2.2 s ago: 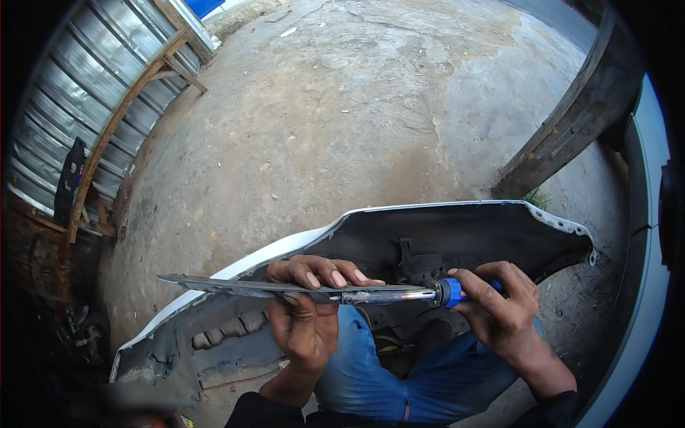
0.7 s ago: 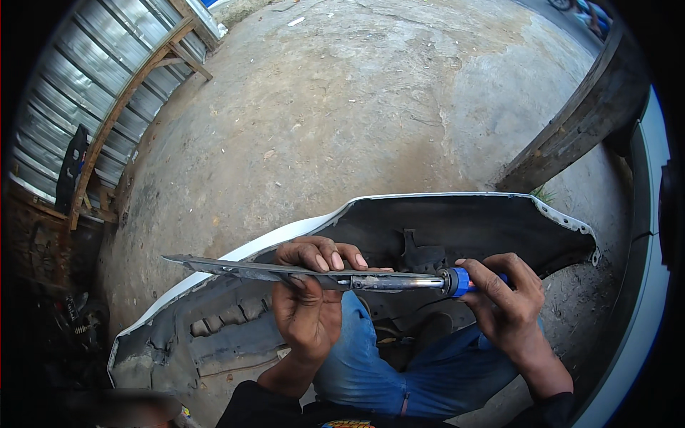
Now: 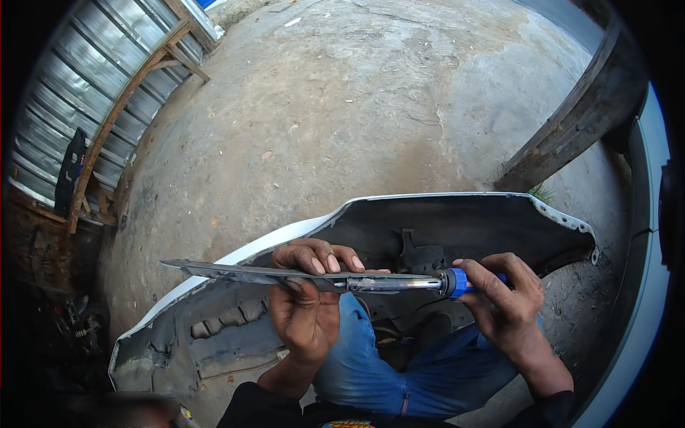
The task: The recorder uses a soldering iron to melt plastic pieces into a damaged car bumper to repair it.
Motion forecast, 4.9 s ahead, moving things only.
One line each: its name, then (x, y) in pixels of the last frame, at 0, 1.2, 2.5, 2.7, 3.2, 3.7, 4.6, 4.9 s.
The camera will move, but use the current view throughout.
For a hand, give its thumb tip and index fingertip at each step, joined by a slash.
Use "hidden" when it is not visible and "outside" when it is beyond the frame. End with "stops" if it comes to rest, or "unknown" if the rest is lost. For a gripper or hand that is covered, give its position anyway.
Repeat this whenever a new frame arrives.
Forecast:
gray ribbed plastic strip: (280, 276) (273, 254) (273, 256) (273, 256) (271, 258) (272, 259) (281, 256) (279, 261)
blue-handled soldering iron: (431, 284) (440, 267) (436, 268) stops
left hand: (295, 281)/(320, 268) (279, 252)/(300, 234) (282, 254)/(299, 237) (283, 255)/(300, 237) (280, 257)/(296, 239) (280, 256)/(294, 237) (290, 256)/(309, 237) (290, 258)/(309, 240)
right hand: (452, 300)/(460, 259) (462, 289)/(464, 251) (457, 289)/(462, 253) (458, 290)/(463, 254) (459, 289)/(463, 253) (459, 287)/(462, 253) (455, 290)/(457, 250) (454, 291)/(457, 252)

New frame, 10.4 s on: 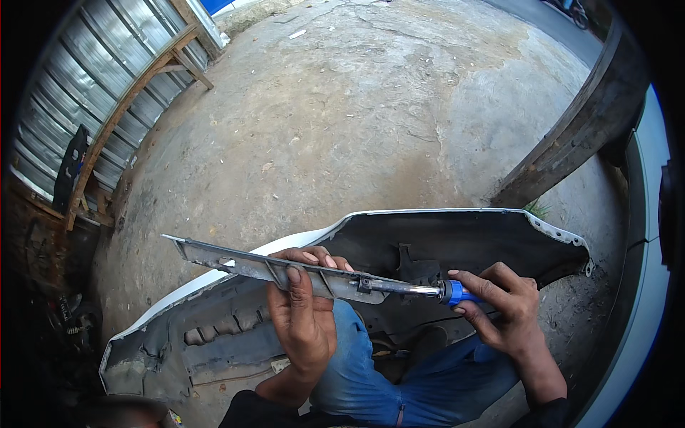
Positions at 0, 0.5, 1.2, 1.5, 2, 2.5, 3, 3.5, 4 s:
gray ribbed plastic strip: (277, 271) (276, 267) (274, 268) (277, 270) (279, 275) (276, 284) stops
left hand: (288, 274)/(308, 258) (289, 272)/(309, 258) (283, 270)/(299, 251) (287, 273)/(303, 252) (294, 274)/(309, 252) (292, 285)/(306, 265) (296, 287)/(309, 268) stops

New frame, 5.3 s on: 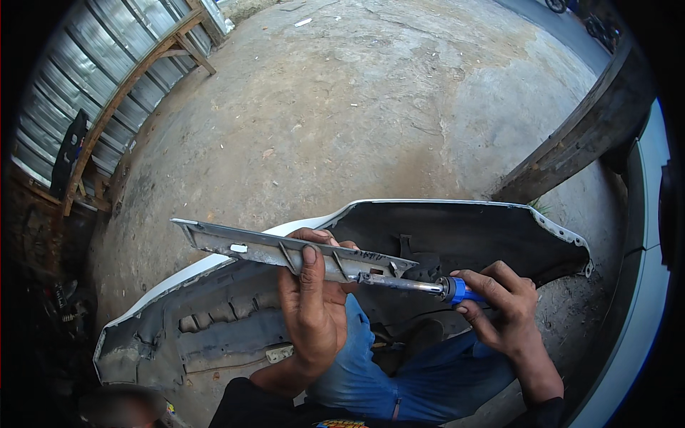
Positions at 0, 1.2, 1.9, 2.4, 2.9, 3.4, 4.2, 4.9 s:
gray ribbed plastic strip: (287, 253) (284, 267) (285, 274) (283, 284) (284, 286) (284, 286) (284, 285) (279, 275)
left hand: (304, 252)/(320, 233) (306, 266)/(318, 242) (307, 275)/(320, 252) (306, 286)/(322, 264) stops

